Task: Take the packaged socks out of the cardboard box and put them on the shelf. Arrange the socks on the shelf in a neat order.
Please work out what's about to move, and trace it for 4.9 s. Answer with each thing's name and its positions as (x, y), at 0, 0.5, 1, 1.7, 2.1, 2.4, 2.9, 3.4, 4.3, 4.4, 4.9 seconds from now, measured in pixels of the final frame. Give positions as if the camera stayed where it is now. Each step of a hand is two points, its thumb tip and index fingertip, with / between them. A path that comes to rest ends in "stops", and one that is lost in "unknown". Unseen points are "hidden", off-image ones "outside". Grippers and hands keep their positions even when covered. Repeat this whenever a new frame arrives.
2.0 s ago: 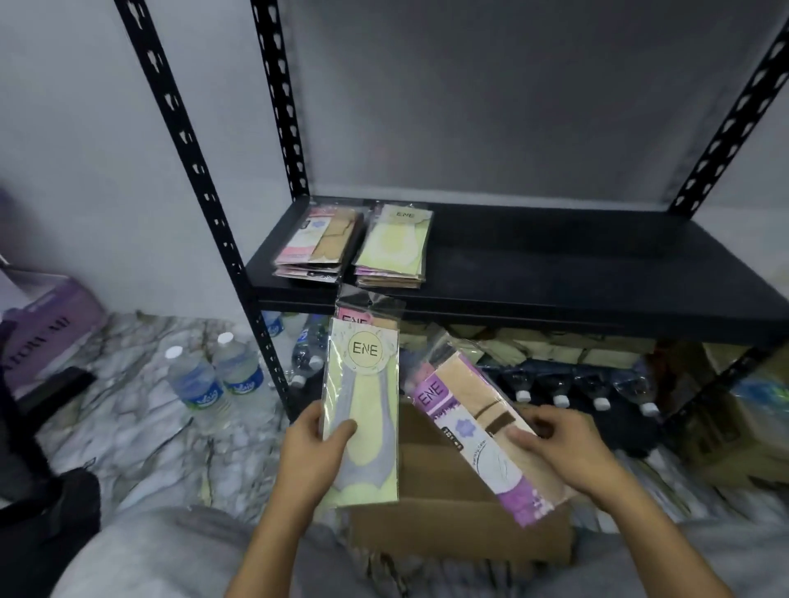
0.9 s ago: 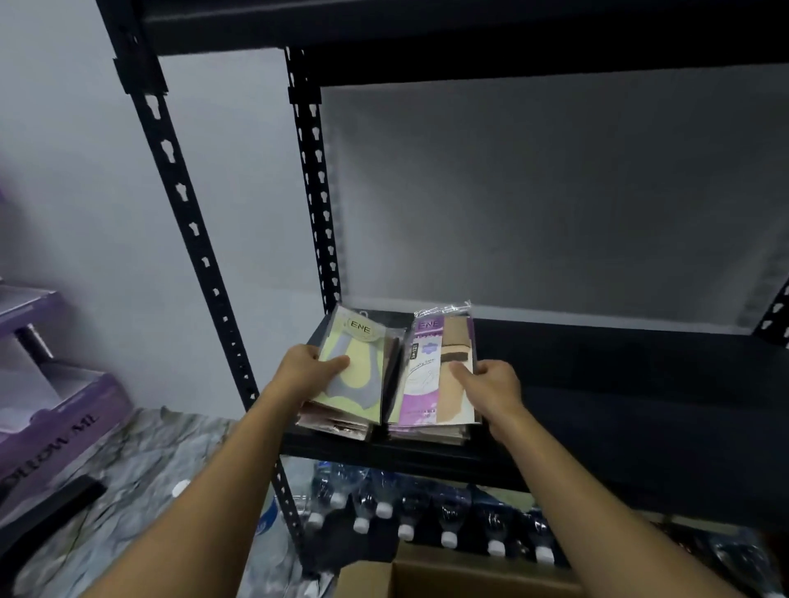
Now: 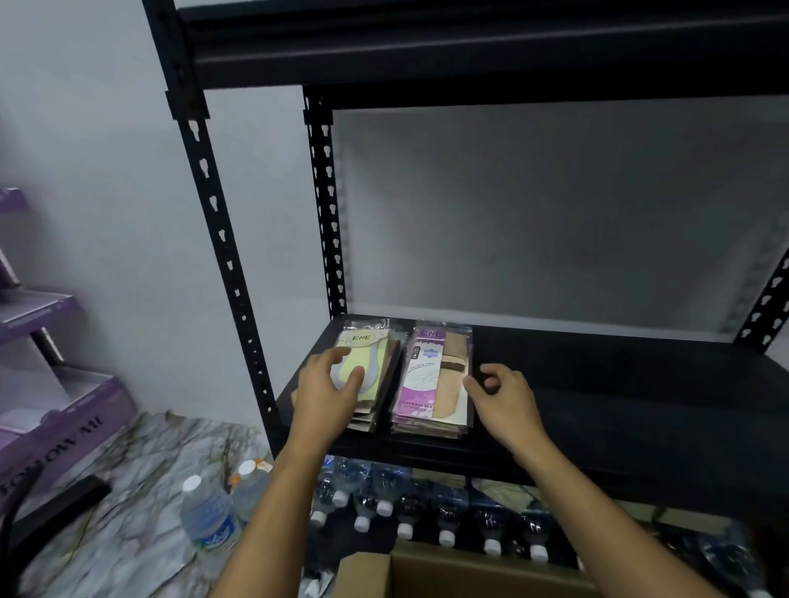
green packet of gray liner socks: (357, 363) (362, 364) (358, 365) (358, 367) (349, 365) (347, 339) (392, 324) (494, 346) (633, 389) (638, 392) (629, 395)
purple packet of beige socks: (434, 374) (435, 375) (434, 375) (435, 376) (439, 373) (445, 364) (498, 328) (606, 343) (760, 401) (765, 401) (755, 424)
left hand: (360, 367)/(353, 350) (360, 355)/(353, 336) (348, 370)/(335, 355) (358, 374)/(334, 359) (346, 370)/(326, 346) (343, 360)/(323, 342) (384, 354)/(369, 337) (488, 386)/(475, 365) (635, 423)/(621, 406) (639, 425)/(627, 408) (632, 426)/(618, 410)
right hand: (468, 374)/(482, 363) (471, 376)/(480, 362) (456, 383)/(475, 375) (454, 391)/(464, 378) (457, 386)/(467, 369) (465, 379)/(474, 357) (519, 375)/(522, 355) (647, 395)/(648, 372) outside outside outside

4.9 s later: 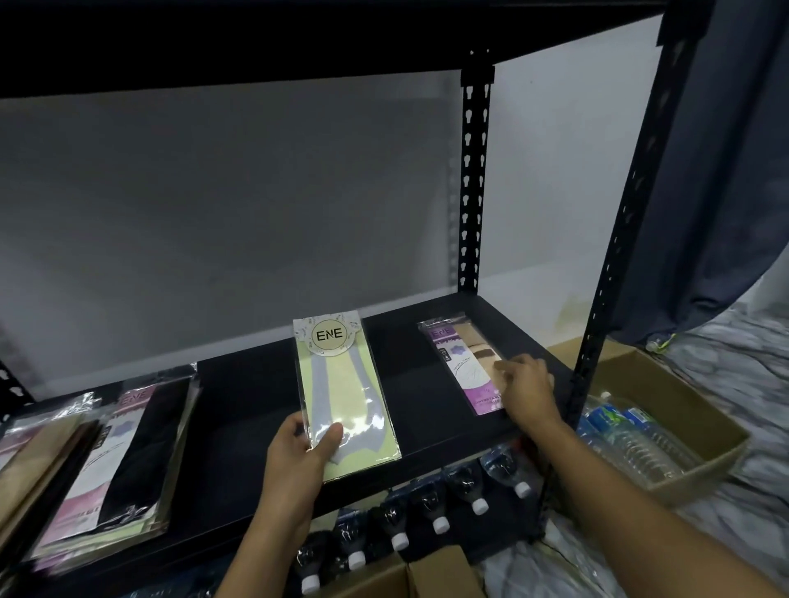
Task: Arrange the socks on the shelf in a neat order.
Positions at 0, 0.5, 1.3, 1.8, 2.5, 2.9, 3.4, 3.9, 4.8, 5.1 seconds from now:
green packet of gray liner socks: (344, 392) (366, 385) (401, 385) stops
pink packet of beige stockings: (30, 462) (30, 462) (30, 462) (30, 462) (30, 462) (30, 462) (30, 462) (17, 490) outside outside
pink packet of black stockings: (117, 460) (117, 460) (117, 460) (117, 460) (117, 460) (117, 460) (117, 460) (121, 456) (109, 452) (122, 434)
left hand: (341, 429)/(331, 414) (365, 414)/(351, 402) (405, 399)/(366, 396) (400, 398)/(369, 399) (339, 456)/(326, 434) (210, 476)/(195, 444) outside outside outside outside
right hand: (509, 378)/(500, 361) (511, 380)/(499, 364) (504, 375)/(500, 363) (506, 376)/(500, 363) (429, 403)/(430, 392) (272, 462)/(285, 427) (105, 500)/(133, 465) (121, 492)/(170, 445) (122, 483)/(144, 444) (153, 478)/(164, 437)

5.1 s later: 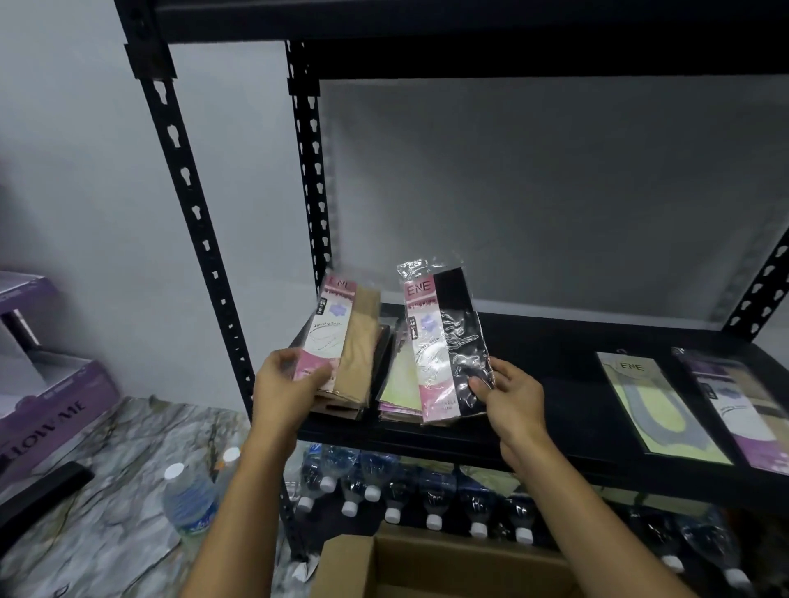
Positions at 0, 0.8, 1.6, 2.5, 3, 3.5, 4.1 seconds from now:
pink packet of beige stockings: (340, 340) (441, 318) (515, 348) (481, 361) (492, 379) (505, 385) (506, 384)
pink packet of black stockings: (446, 343) (558, 335) (638, 349) (579, 376) (576, 386) (570, 393) (571, 392)
left hand: (332, 368)/(307, 351) (434, 373)/(414, 350) (515, 395)/(492, 374) (480, 393)/(457, 376) (489, 400)/(467, 388) (503, 405)/(474, 384) (502, 401)/(474, 384)
right hand: (472, 384)/(479, 357) (577, 394)/(591, 368) (661, 405)/(674, 381) (607, 401)/(620, 387) (605, 404)/(611, 399) stops

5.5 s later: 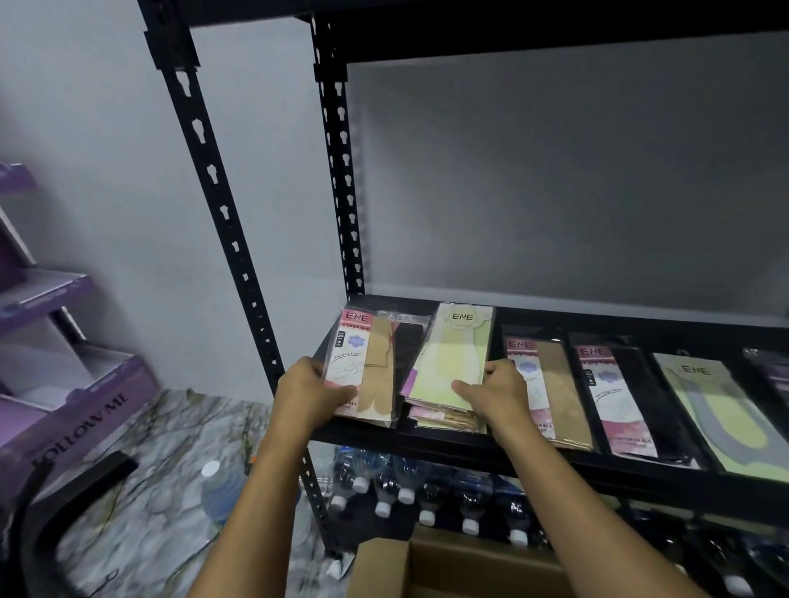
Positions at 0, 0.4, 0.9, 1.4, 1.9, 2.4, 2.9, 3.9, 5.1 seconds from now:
pink packet of beige socks: (360, 365) (352, 346) (397, 336) (542, 356) (577, 371) (567, 384) (568, 385) (556, 379) (559, 386)
green packet of pale liner socks: (452, 355) (456, 342) (540, 327) (698, 372) (749, 391) (761, 404) (747, 417) (735, 415) (746, 420)
left hand: (353, 389)/(330, 375) (335, 381)/(316, 362) (387, 395)/(370, 373) (525, 417)/(508, 389) (563, 428)/(547, 403) (560, 429)/(532, 401) (557, 429)/(539, 404) (548, 400)/(535, 394) (554, 387)/(528, 374)
right hand: (452, 382)/(478, 372) (468, 373)/(487, 356) (562, 379)/(570, 366) (712, 424)/(708, 413) (773, 444)/(774, 434) outside outside (776, 449)/outside (766, 430)/(765, 418)

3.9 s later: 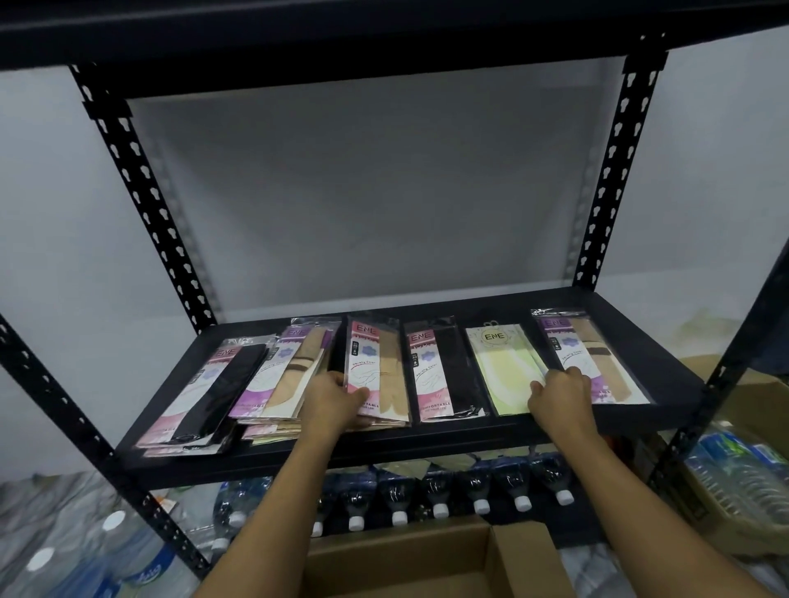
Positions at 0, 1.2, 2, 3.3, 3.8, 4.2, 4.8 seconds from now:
pink packet of black stockings: (207, 392) (207, 392) (204, 391) (163, 378) (204, 355) (308, 343) (456, 346)
purple packet of beige socks: (284, 371) (284, 371) (285, 372) (280, 344) (320, 332) (419, 326) (568, 346)
left hand: (365, 391)/(356, 387) (356, 379)/(338, 372) (174, 428)/(155, 418) (150, 445)/(142, 437) (193, 431)/(180, 420) (295, 413)/(282, 401) (447, 403)/(431, 393)
right hand: (540, 384)/(551, 391) (519, 373)/(522, 363) (295, 385)/(308, 395) (297, 383)/(309, 362) (341, 382)/(349, 360) (444, 377)/(451, 359) (601, 393)/(611, 373)

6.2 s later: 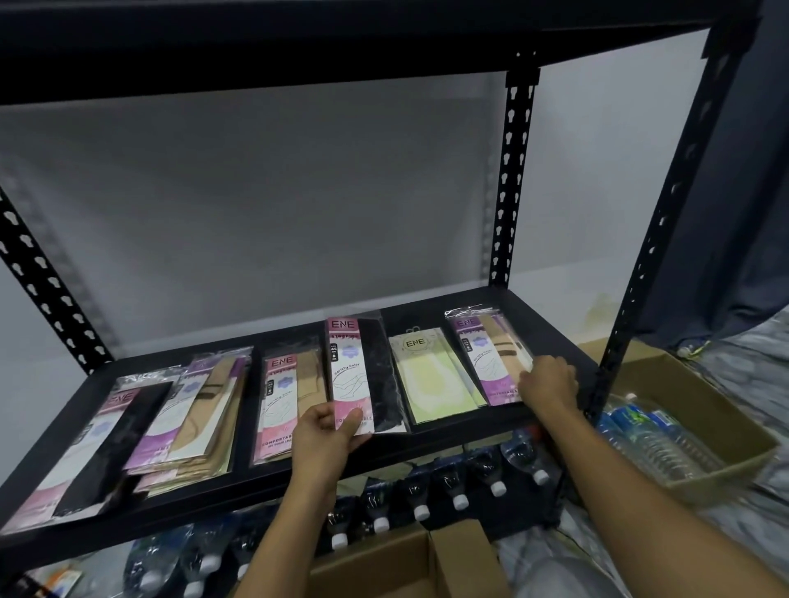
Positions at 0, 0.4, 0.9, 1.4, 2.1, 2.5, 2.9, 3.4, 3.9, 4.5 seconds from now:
pink packet of black stockings: (89, 453) (89, 453) (89, 453) (89, 453) (89, 453) (89, 453) (86, 451) (61, 469) (26, 445) (41, 407)
purple packet of beige socks: (187, 411) (187, 411) (187, 411) (187, 411) (187, 411) (187, 411) (191, 409) (197, 403) (183, 378) (210, 353)
left hand: (357, 413)/(345, 406) (364, 392)/(348, 391) (361, 400)/(350, 391) (353, 391)/(350, 386) (235, 405)/(226, 394) (109, 451)/(97, 436) (50, 493)/(16, 495) (22, 513)/(11, 511) (3, 519)/outside (23, 505)/outside
right hand: (530, 375)/(539, 371) (527, 374)/(538, 373) (528, 374)/(537, 372) (530, 367)/(539, 364) (342, 384)/(353, 365) (243, 417)/(258, 398) (174, 430)/(195, 446) (189, 426)/(209, 405) (188, 426)/(198, 397) (222, 421)/(223, 394)

